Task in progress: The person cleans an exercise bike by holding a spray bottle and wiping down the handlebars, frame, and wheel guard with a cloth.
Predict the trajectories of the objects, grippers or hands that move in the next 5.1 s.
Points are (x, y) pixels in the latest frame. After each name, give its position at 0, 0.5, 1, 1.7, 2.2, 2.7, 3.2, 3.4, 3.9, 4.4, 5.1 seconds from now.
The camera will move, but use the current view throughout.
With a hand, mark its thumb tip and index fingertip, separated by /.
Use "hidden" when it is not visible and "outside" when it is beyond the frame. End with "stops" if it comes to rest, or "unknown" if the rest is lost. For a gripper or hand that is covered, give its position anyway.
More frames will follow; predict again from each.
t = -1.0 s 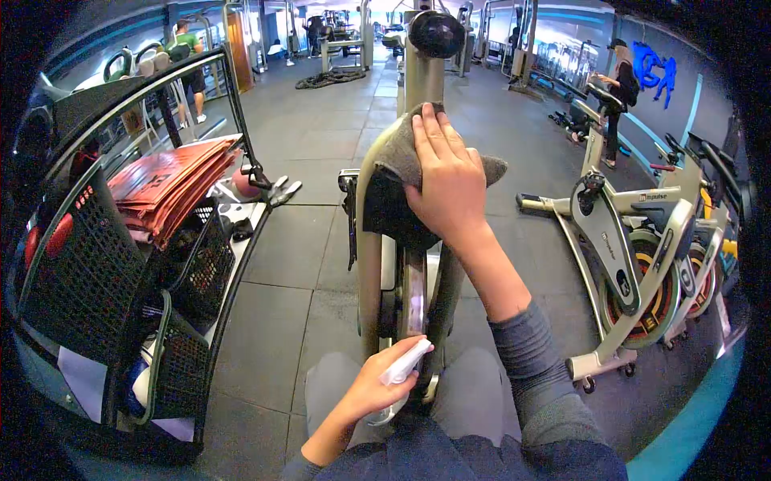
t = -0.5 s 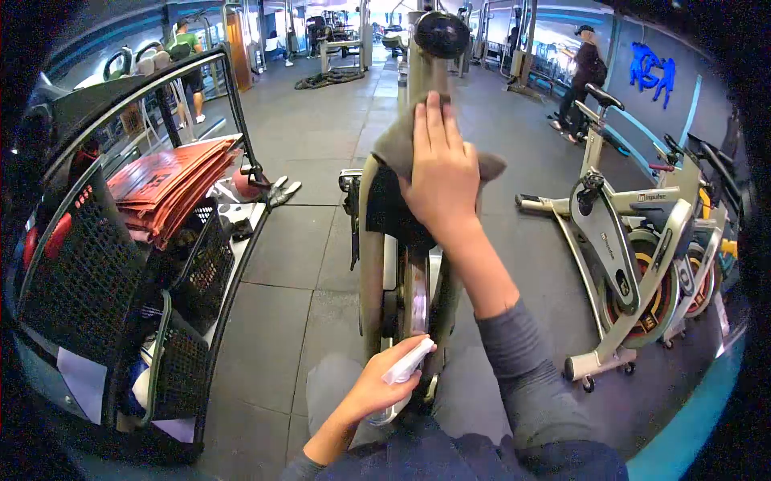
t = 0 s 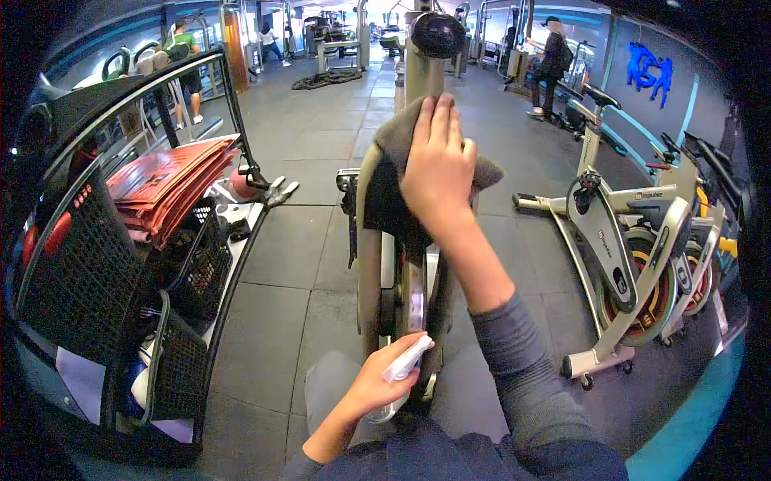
gray cleaning cloth: (430, 147) (436, 111) (428, 109) (433, 109) (430, 122) (431, 152) (432, 107) (438, 146) (429, 121) (433, 133) (421, 108)
right hand: (410, 153)/(436, 98) (401, 106)/(451, 62) (400, 110)/(428, 56) (414, 104)/(430, 59) (413, 112)/(415, 72) (414, 157)/(411, 101) (411, 100)/(415, 54) (410, 162)/(412, 96) (398, 107)/(402, 60) (399, 143)/(423, 87) (382, 124)/(419, 67)

